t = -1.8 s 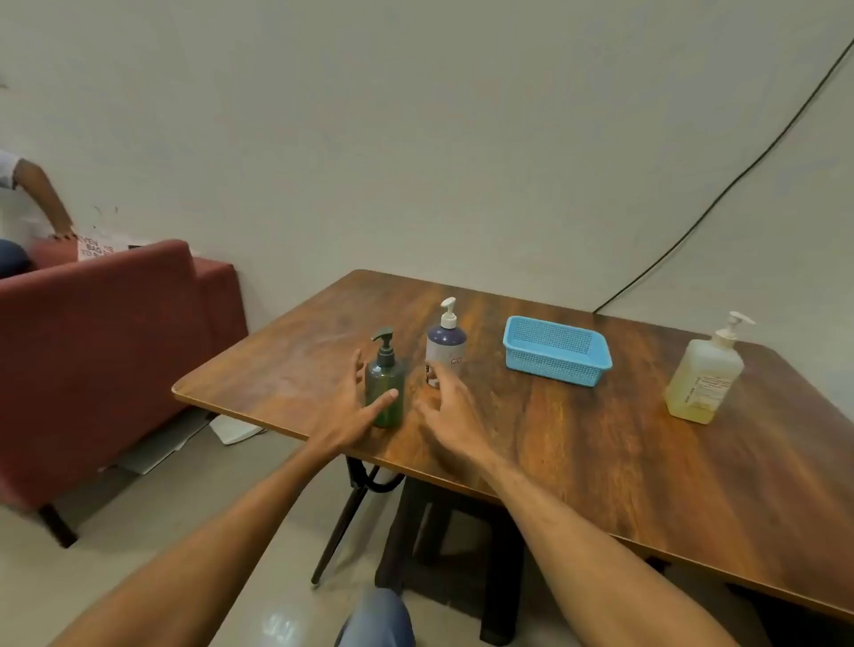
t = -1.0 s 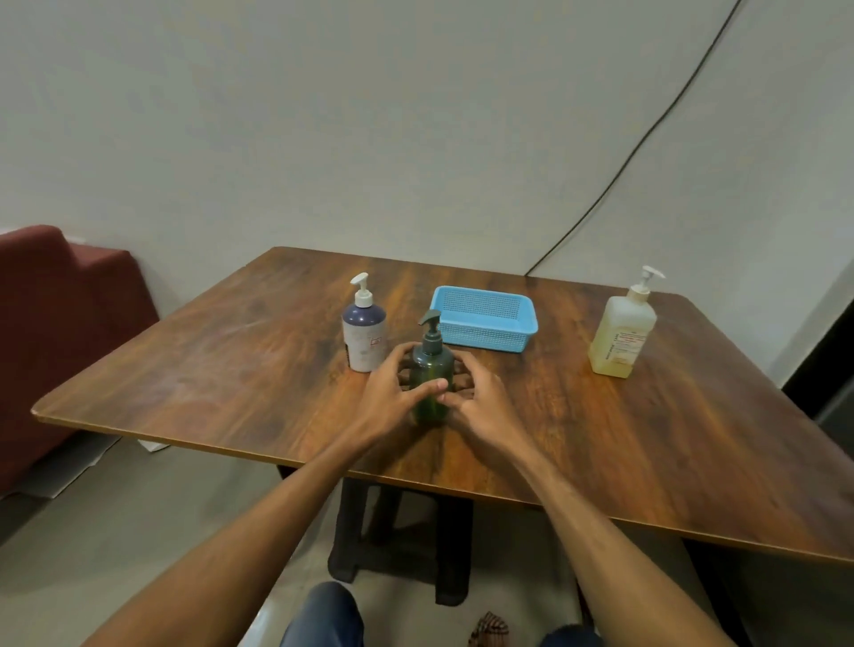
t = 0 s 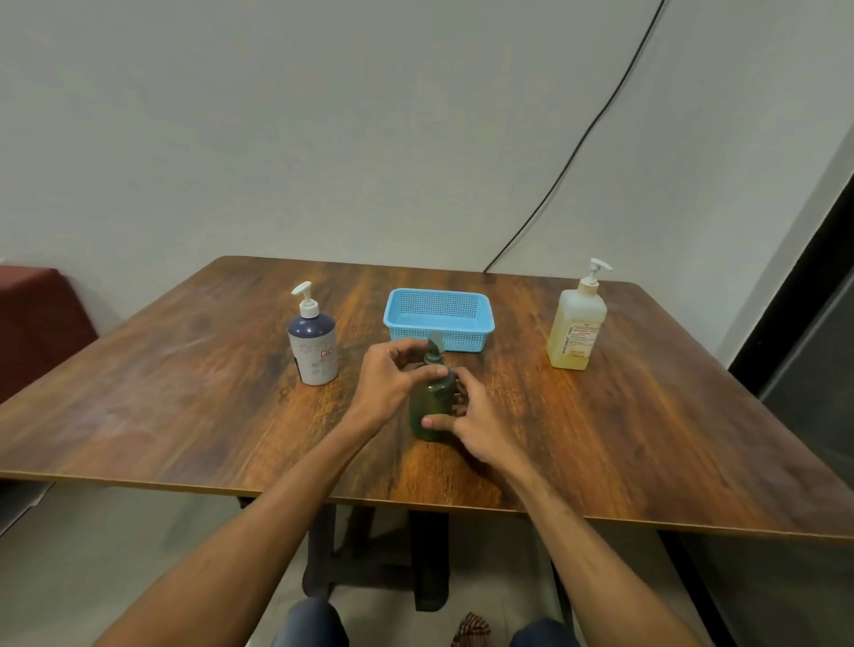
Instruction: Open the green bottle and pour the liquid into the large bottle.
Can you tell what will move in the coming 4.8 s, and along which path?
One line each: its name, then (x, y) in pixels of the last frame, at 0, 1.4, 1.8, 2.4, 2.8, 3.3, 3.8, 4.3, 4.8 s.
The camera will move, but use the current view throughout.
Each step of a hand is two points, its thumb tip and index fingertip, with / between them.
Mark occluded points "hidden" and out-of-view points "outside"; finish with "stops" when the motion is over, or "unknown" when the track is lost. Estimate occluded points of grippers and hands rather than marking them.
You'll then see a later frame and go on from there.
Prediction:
green pump with yellow tube: (432, 355) (438, 350) (433, 348) (432, 347) (436, 348) (429, 314) (369, 267) (334, 381) (334, 414)
left hand: (443, 371)/(437, 347) (447, 369)/(446, 342) (454, 359)/(433, 338) (464, 353)/(432, 344) (455, 358)/(435, 340) (450, 322)/(428, 303) (393, 274)/(370, 252) (348, 392)/(341, 370) (342, 423)/(340, 408)

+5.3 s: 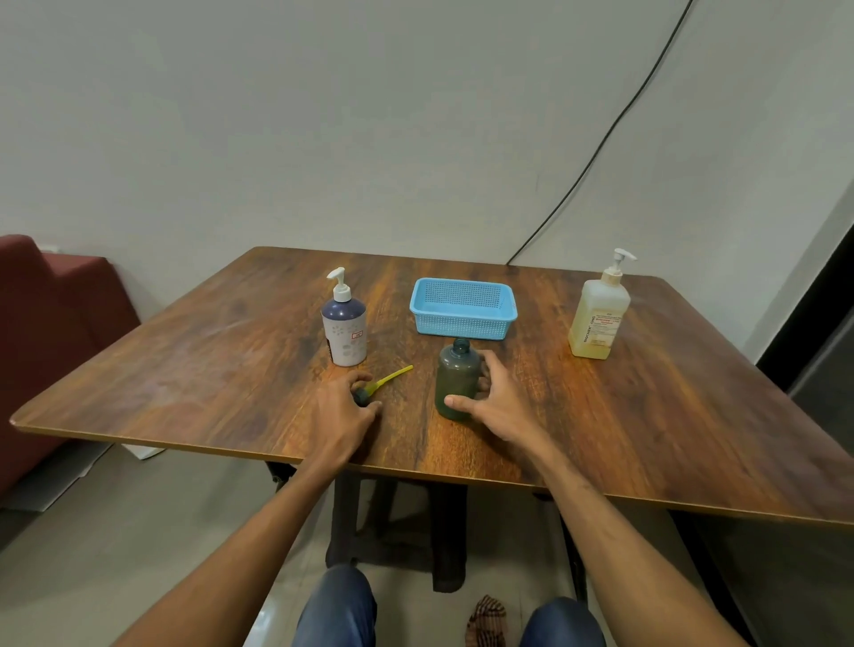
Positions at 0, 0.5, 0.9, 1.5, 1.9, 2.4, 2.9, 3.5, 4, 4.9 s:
large clear bottle of yellow liquid: (599, 317) (599, 317) (599, 317) (603, 313) (591, 335) (578, 378) (588, 379) stops
white pump with tube: (612, 272) (612, 272) (612, 272) (613, 270) (603, 287) (592, 324) (603, 326) stops
left hand: (381, 401)/(372, 376) (438, 352)/(426, 325) (579, 314)/(567, 289) (618, 301)/(589, 275) (595, 317)/(582, 289) (581, 361)/(566, 323) (590, 362)/(574, 325) (603, 374)/(578, 325) stops
right hand: (444, 401)/(466, 353) (474, 380)/(501, 335) (578, 326)/(590, 311) (598, 319)/(611, 278) (586, 333)/(601, 295) (572, 376)/(590, 326) (589, 373)/(607, 323) (590, 331)/(602, 320) (588, 335)/(605, 319) (591, 337)/(629, 297)

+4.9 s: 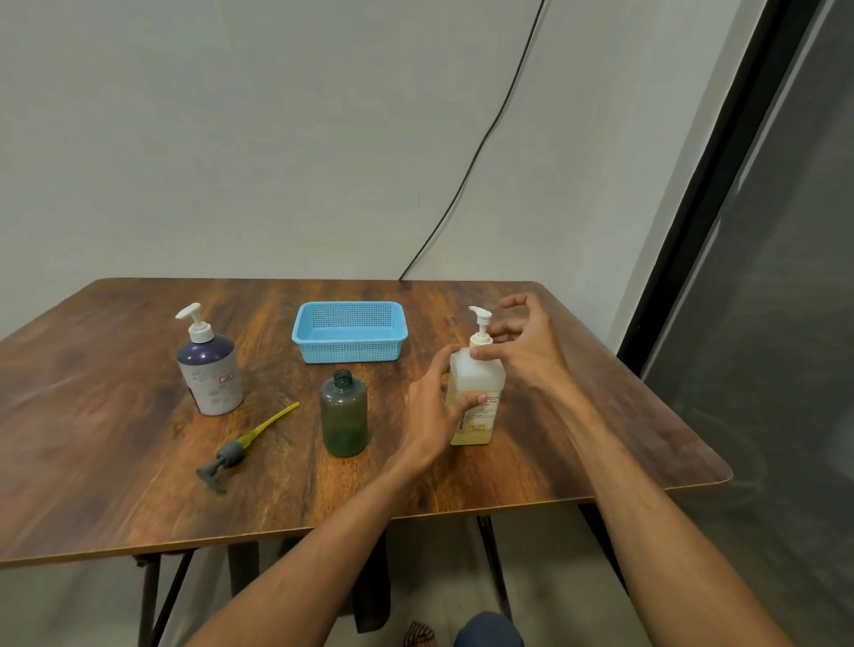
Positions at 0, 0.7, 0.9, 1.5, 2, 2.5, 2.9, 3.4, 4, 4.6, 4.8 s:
large clear bottle of yellow liquid: (476, 395) (475, 396) (475, 395) (477, 394) (476, 394) (476, 394) (476, 393) (476, 394) (476, 394) (467, 399) (445, 404)
white pump with tube: (480, 337) (480, 337) (481, 335) (486, 329) (538, 276) (605, 269) (550, 385) (541, 419) (518, 428) (476, 444) (476, 444)
left hand: (485, 390)/(457, 344) (484, 390)/(460, 343) (485, 391)/(457, 342) (484, 389)/(456, 343) (483, 391)/(457, 344) (484, 392)/(458, 344) (484, 391)/(457, 343) (483, 393)/(455, 344) (480, 405)/(442, 346) (362, 413)/(332, 395) (374, 423)/(316, 382)
right hand: (470, 354)/(501, 311) (453, 344)/(476, 335) (465, 345)/(476, 339) (481, 344)/(480, 327) (531, 285)/(538, 268) (589, 274)/(606, 258) (533, 388)/(555, 368) (523, 424)/(534, 414) (479, 415)/(505, 364) (447, 419)/(479, 366) (425, 426)/(456, 371)

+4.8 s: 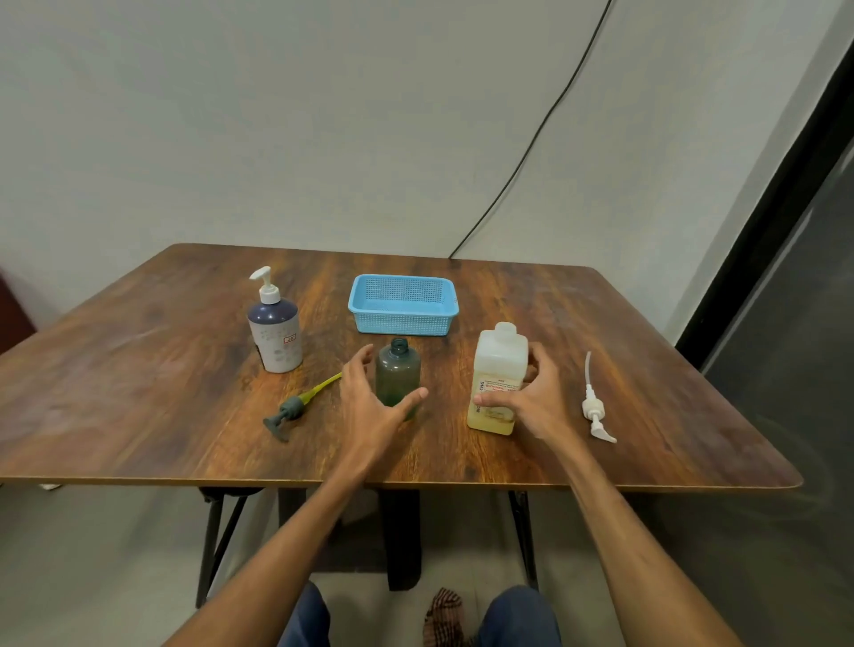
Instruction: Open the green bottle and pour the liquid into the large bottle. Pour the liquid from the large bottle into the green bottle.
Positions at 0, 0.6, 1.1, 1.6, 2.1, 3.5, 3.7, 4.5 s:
green bottle: (398, 376) (410, 371) (411, 374) stops
large clear bottle of yellow liquid: (498, 379) (473, 349) (472, 342) (472, 341) (473, 338) stops
left hand: (427, 392)/(373, 348) (432, 388)/(409, 336) (429, 393)/(409, 338) (432, 399)/(413, 341) stops
right hand: (476, 399)/(509, 349) (467, 384)/(483, 321) (488, 370)/(485, 312) (488, 368)/(485, 309) (493, 363)/(484, 304) (497, 360)/(483, 303) (498, 359)/(484, 303) (487, 361)/(483, 302)

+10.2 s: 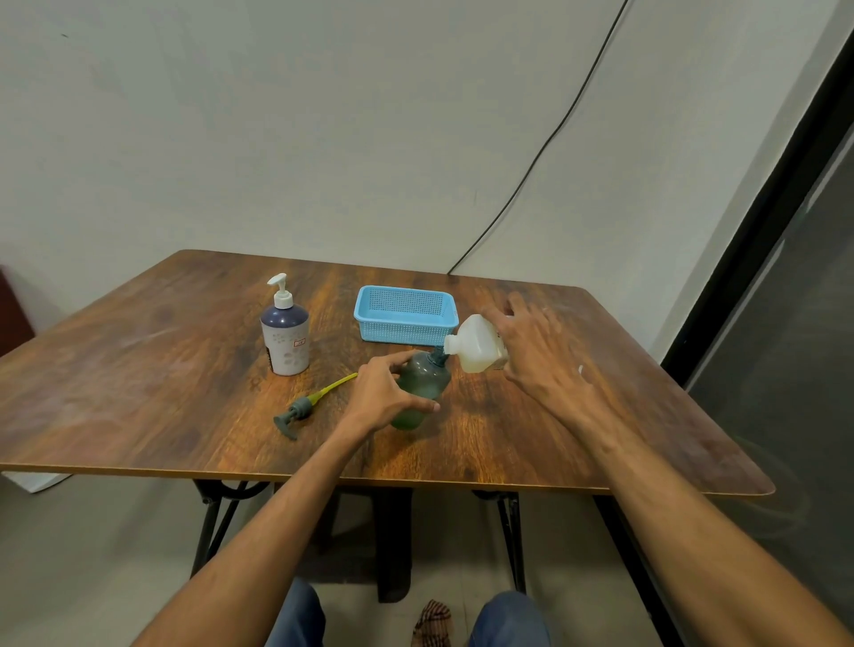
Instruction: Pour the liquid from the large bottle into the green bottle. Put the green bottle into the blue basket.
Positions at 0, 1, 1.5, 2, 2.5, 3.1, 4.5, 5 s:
green pump with yellow tube: (303, 407) (303, 407) (303, 407) (303, 407) (303, 407) (303, 407) (357, 313) (368, 304)
large clear bottle of yellow liquid: (478, 344) (477, 346) (493, 367) (503, 379) stops
left hand: (439, 408)/(422, 353) (444, 402)/(425, 349) (438, 385)/(403, 344) (435, 393)/(407, 352) (441, 400)/(410, 355) (374, 399)/(360, 366) (366, 317)/(357, 303) (382, 309)/(365, 297)
right hand: (491, 371)/(487, 315) (492, 374)/(490, 312) (475, 386)/(507, 340) (479, 390)/(516, 355) (476, 396)/(520, 353) (431, 380)/(457, 356) (391, 391)/(427, 361) (393, 392)/(427, 360)

